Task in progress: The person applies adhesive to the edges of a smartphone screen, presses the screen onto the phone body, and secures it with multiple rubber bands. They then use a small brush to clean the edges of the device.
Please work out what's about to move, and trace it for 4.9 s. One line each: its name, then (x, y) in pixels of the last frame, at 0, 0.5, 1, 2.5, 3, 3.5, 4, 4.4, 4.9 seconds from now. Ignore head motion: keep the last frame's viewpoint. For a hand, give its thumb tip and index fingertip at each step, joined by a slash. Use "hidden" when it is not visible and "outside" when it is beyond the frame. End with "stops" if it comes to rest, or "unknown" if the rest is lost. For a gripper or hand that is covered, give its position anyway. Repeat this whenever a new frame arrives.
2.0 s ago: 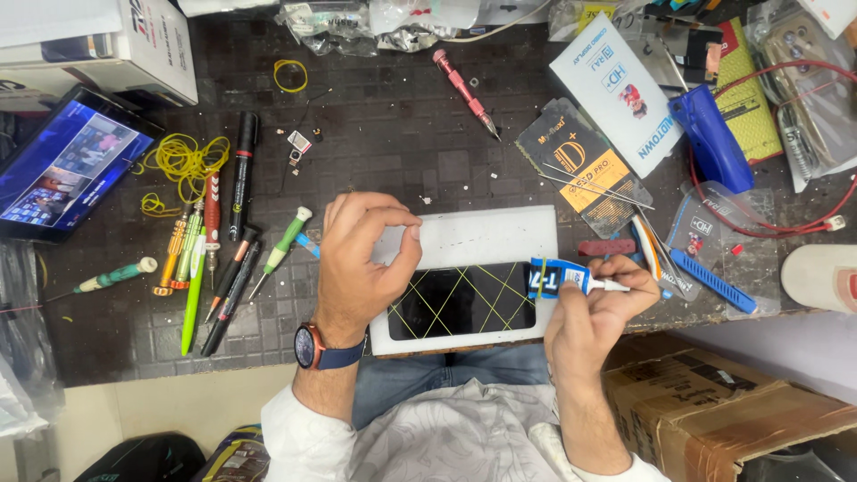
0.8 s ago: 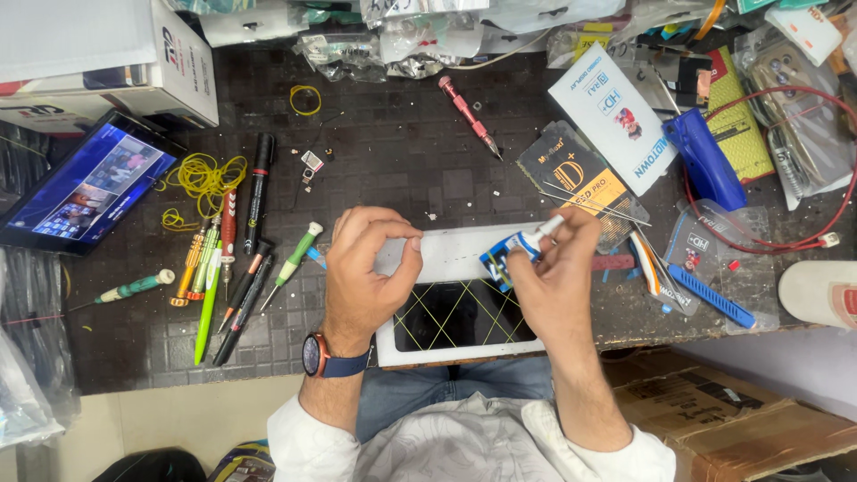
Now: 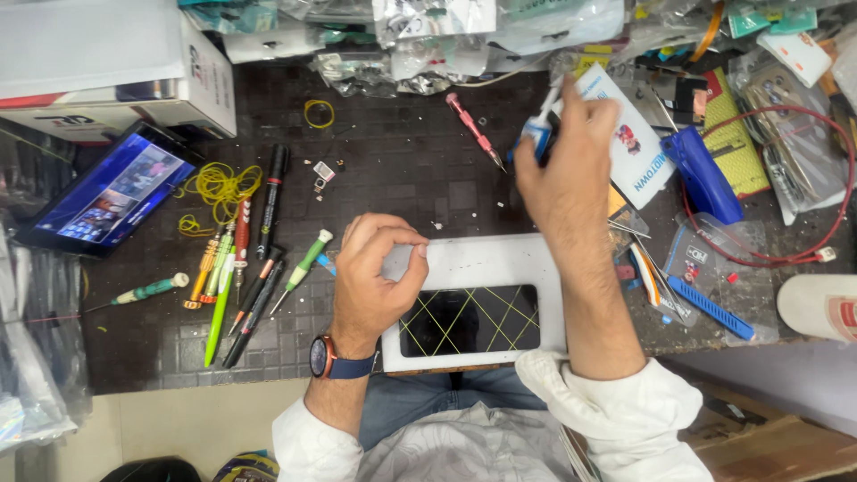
blue glue tube: (537, 134) (536, 113) stops
smartphone wrapped in rubber bands: (469, 320) (469, 320) (469, 320) (482, 331) (497, 384) (491, 339) (491, 340) (488, 358) (502, 362)
orange and white toothbrush: (644, 273) (644, 273) (643, 274) (727, 275) (746, 277) (755, 333) (744, 375) (604, 395) (615, 402)
left hand: (420, 247)/(419, 242) (421, 248)/(418, 243) (426, 252)/(423, 247) (504, 364)/(480, 296) (504, 429)/(509, 320) (485, 372)/(515, 285) (492, 346)/(517, 295) (489, 362)/(498, 337) (544, 392)/(523, 366)
right hand: (528, 145)/(563, 82) (573, 181)/(584, 160) (638, 291)/(651, 290) (696, 324)/(699, 347) (700, 324)/(723, 319) (719, 341)/(700, 335) (640, 363)/(629, 331) (514, 356)/(519, 339) (518, 361)/(529, 347)

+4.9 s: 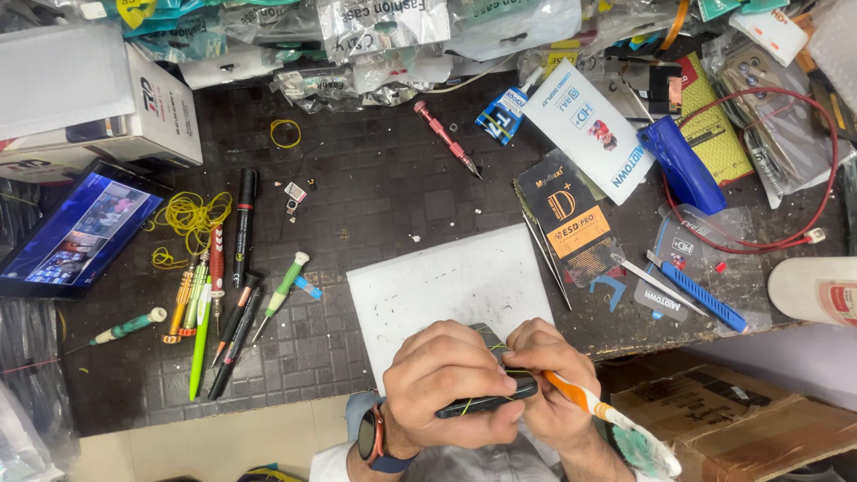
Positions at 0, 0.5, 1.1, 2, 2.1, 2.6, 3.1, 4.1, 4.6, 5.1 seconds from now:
orange and white toothbrush: (600, 408) (601, 401) (565, 423) (554, 433) (545, 434) (544, 435) (549, 430) (642, 213) stops
metal tweezers: (546, 261) (546, 261) (546, 261) (546, 261) (546, 261) (546, 261) (546, 261) (546, 261) (591, 301) (573, 295)
left hand: (528, 403)/(504, 380) (523, 408)/(498, 385) (517, 400)/(493, 386) (524, 402)/(493, 384) (524, 403)/(493, 384) (518, 403)/(490, 382) (505, 368)/(500, 346) (507, 366)/(492, 337) stops
right hand: (503, 371)/(513, 355) (509, 375)/(515, 356) (587, 446)/(597, 426) (575, 450)/(579, 425) (567, 455)/(571, 427) (562, 453)/(567, 427) (570, 452)/(574, 426) (571, 298)/(595, 280) (631, 320)/(640, 327) (564, 294)/(574, 286)

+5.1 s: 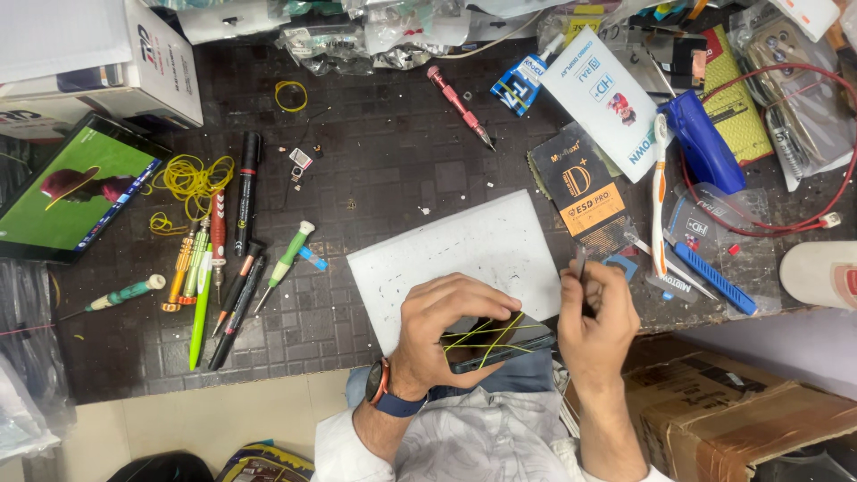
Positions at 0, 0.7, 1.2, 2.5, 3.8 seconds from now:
smartphone wrapped in rubber bands: (495, 343) (433, 274) (473, 239) (465, 300) (495, 323)
metal tweezers: (584, 274) (561, 258) (566, 261) (547, 337) (618, 320)
left hand: (512, 346)/(502, 315) (387, 252)/(452, 203) (495, 324)/(499, 219) (432, 328)/(454, 290) (481, 328)/(520, 298)
right hand: (573, 275)/(583, 267) (554, 271)/(560, 258) (553, 273)/(560, 263) (558, 268)/(556, 262) (601, 280)/(628, 279)

